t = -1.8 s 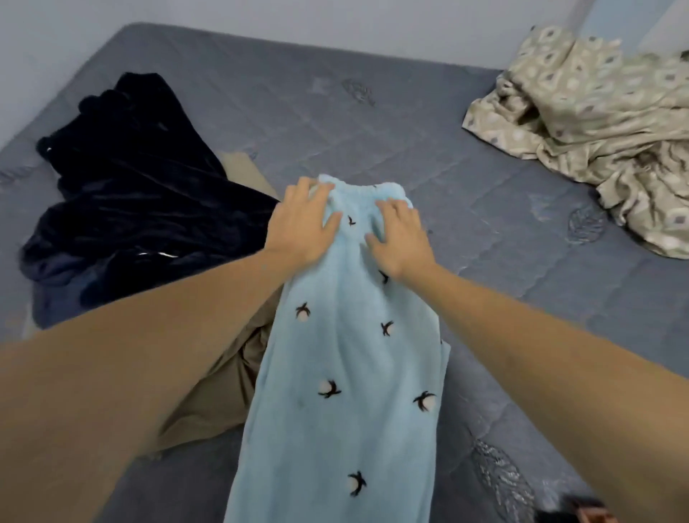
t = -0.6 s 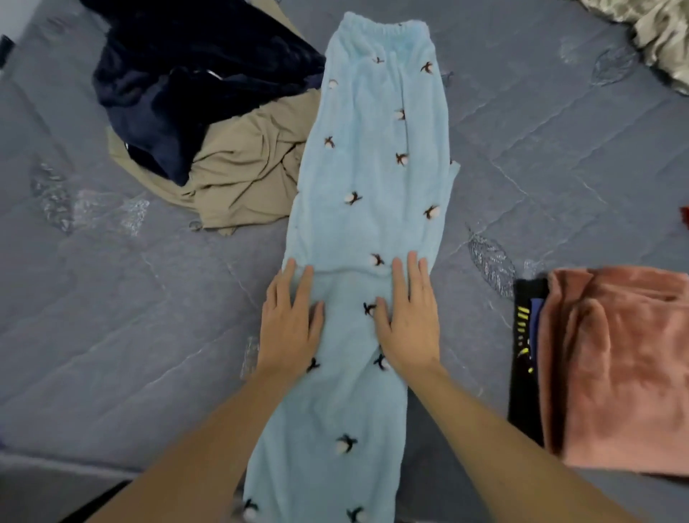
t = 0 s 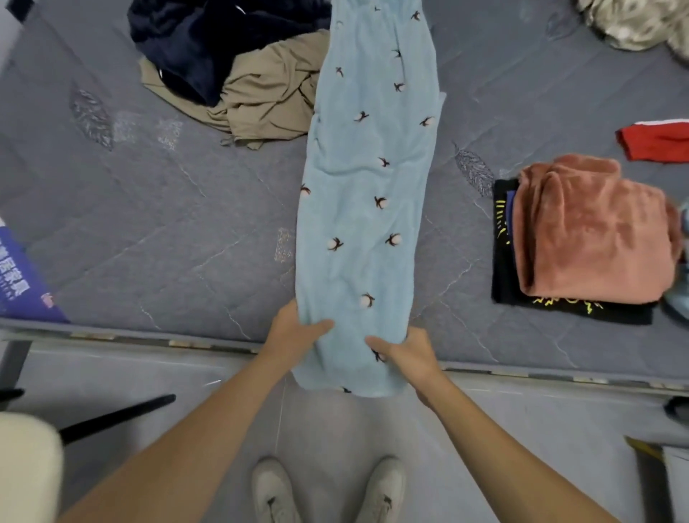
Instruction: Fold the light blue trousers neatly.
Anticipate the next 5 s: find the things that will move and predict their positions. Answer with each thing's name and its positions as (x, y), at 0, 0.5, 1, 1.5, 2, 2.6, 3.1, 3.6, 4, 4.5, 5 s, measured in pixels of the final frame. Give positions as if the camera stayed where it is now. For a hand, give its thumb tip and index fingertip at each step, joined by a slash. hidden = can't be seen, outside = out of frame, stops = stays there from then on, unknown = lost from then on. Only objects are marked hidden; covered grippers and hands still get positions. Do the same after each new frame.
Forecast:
light blue patterned trousers: (364, 183) (367, 200) (392, 206) (425, 152) (386, 132) (380, 96) (377, 100) (377, 100) (382, 93) (403, 194) (403, 195)
left hand: (332, 319)/(323, 297) (330, 382)/(327, 365) (349, 422)/(328, 407) (355, 277)/(364, 269) (344, 112)/(346, 130) outside (372, 79)/(369, 59) (336, 144)/(319, 117) (339, 154)/(330, 135) (361, 263)/(351, 256) (348, 310)/(364, 275)
right hand: (368, 339)/(375, 330) (382, 380)/(387, 355) (437, 425)/(442, 407) (488, 271)/(469, 271) (443, 118)/(431, 132) outside/(418, 15) (379, 84)/(384, 62) (413, 147)/(441, 128) (419, 158)/(432, 155) (456, 270)/(471, 259) (476, 313)/(448, 270)

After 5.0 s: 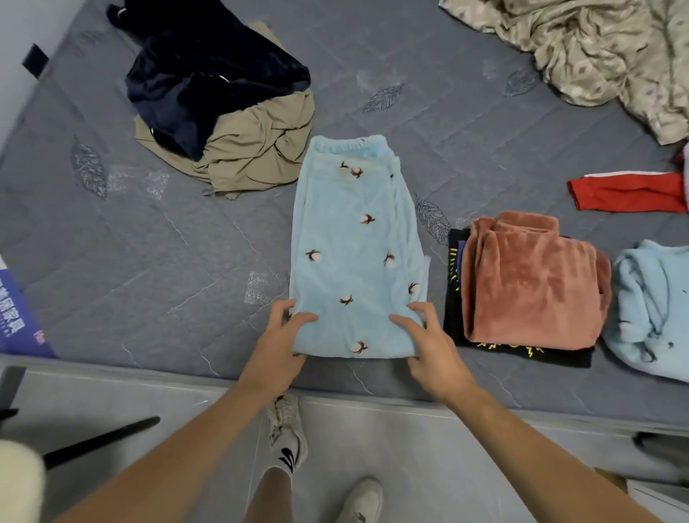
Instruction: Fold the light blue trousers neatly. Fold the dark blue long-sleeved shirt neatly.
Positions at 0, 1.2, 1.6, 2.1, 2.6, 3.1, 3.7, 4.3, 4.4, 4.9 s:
light blue patterned trousers: (355, 250) (358, 187) (359, 184) (369, 187) (559, 194) (583, 269) (556, 266) stops
left hand: (302, 353)/(316, 322) (342, 191)/(336, 162) (330, 176)/(300, 170) (342, 180)/(329, 168) (521, 173)/(505, 151) (548, 254)/(568, 199) (522, 267)/(524, 233) (445, 174)/(438, 137) (393, 158)/(384, 125) (179, 86)/(160, 42)
right hand: (417, 358)/(393, 318) (359, 193)/(367, 162) (390, 178)/(422, 166) (395, 188)/(403, 175) (603, 202)/(618, 180) (612, 252)/(651, 212) (550, 259)/(563, 230) (494, 159)/(499, 130) (435, 150)/(440, 124) (223, 101)/(225, 61)

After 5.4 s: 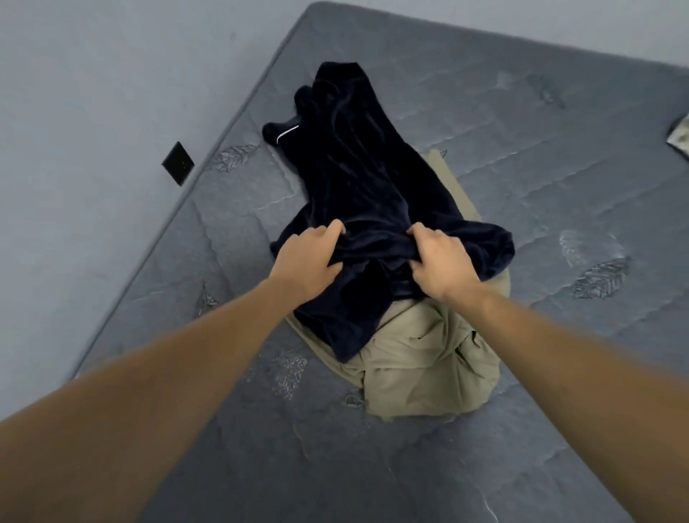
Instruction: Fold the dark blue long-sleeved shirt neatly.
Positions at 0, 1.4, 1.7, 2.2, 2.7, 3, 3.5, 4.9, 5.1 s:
dark blue long-sleeved shirt: (371, 216) (454, 425) (418, 392) (417, 401) (458, 433) (537, 466) hidden hidden hidden
left hand: (341, 263)/(341, 235) outside (444, 404)/(435, 382) (476, 402)/(458, 363) (485, 419)/(474, 422) outside/(515, 443) unknown
right hand: (411, 260)/(410, 237) outside (550, 405)/(570, 386) (547, 434)/(558, 424) (669, 493)/(662, 469) outside unknown

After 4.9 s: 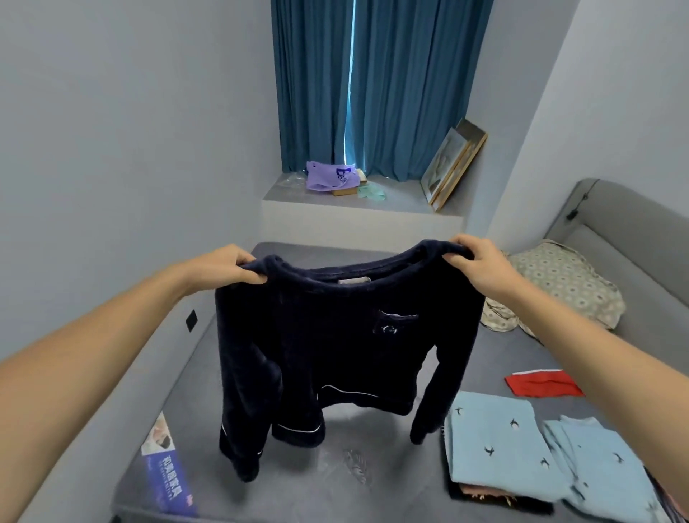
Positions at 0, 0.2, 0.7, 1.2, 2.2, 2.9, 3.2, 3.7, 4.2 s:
dark blue long-sleeved shirt: (350, 340) (317, 355) (291, 360) (310, 368) (313, 397) (309, 397) (310, 397) (319, 395) (332, 393)
left hand: (267, 281)/(258, 286) (234, 273)/(247, 274) (244, 269)/(241, 275) (274, 309)/(269, 313) (312, 348)/(308, 335) (389, 406)/(381, 403) (390, 394)/(386, 402) (386, 392)/(389, 397) (413, 391)/(399, 385)
right hand: (445, 253)/(443, 259) (435, 256)/(430, 262) (390, 277)/(393, 283) (355, 311)/(361, 315) (344, 355)/(348, 344) (380, 387)/(380, 388) (387, 403)/(383, 396) (407, 397)/(399, 395) (423, 392)/(412, 384)

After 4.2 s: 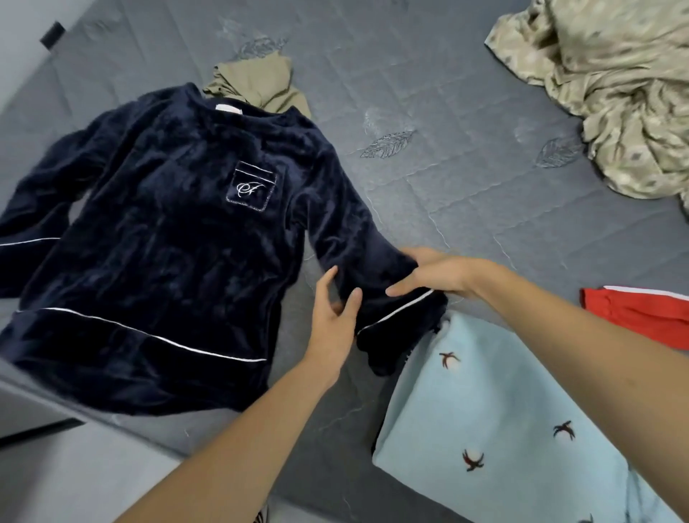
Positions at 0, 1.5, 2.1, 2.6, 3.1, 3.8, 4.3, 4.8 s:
dark blue long-sleeved shirt: (178, 248) (163, 256) (148, 253) (137, 248) (126, 244) (174, 229) (143, 213) (157, 213)
left hand: (363, 289)/(342, 265) (376, 327)/(371, 270) (318, 263)/(293, 253) (62, 183)/(77, 171) outside outside outside outside
right hand: (386, 297)/(376, 267) (422, 195)/(389, 194) (307, 198)/(309, 195) (221, 211)/(215, 199) (172, 176)/(174, 165) (140, 128)/(155, 126) (107, 111)/(125, 113) (146, 123)/(148, 113)

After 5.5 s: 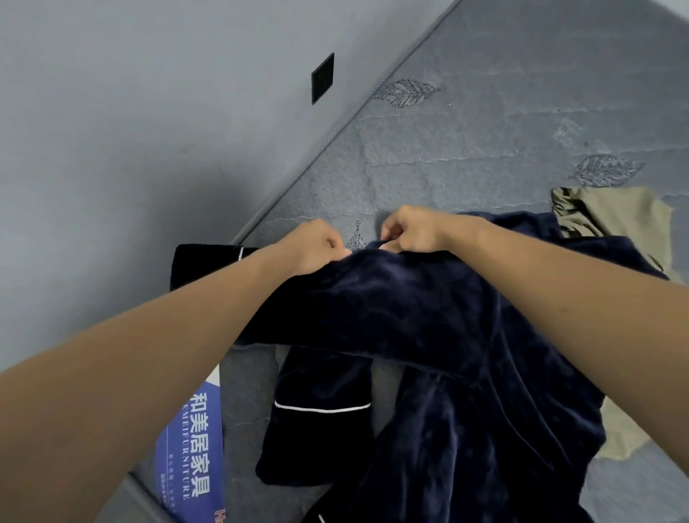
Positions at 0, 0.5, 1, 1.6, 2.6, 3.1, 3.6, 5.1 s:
dark blue long-sleeved shirt: (479, 388) (478, 386) (487, 388) (481, 395) (478, 396) (471, 396) (468, 397) (477, 377)
left hand: (344, 252)/(330, 262) (315, 290)/(316, 298) (325, 250)/(338, 264) (328, 289)/(332, 286) (280, 305)/(282, 297) (247, 296)/(249, 297) (207, 280)/(194, 290) (148, 263)/(147, 252)
right hand: (383, 251)/(388, 249) (368, 244)/(372, 233) (355, 258)/(367, 240) (350, 272)/(345, 250) (364, 274)/(362, 267) (356, 277)/(355, 267) (333, 259)/(349, 253) (453, 243)/(463, 239)

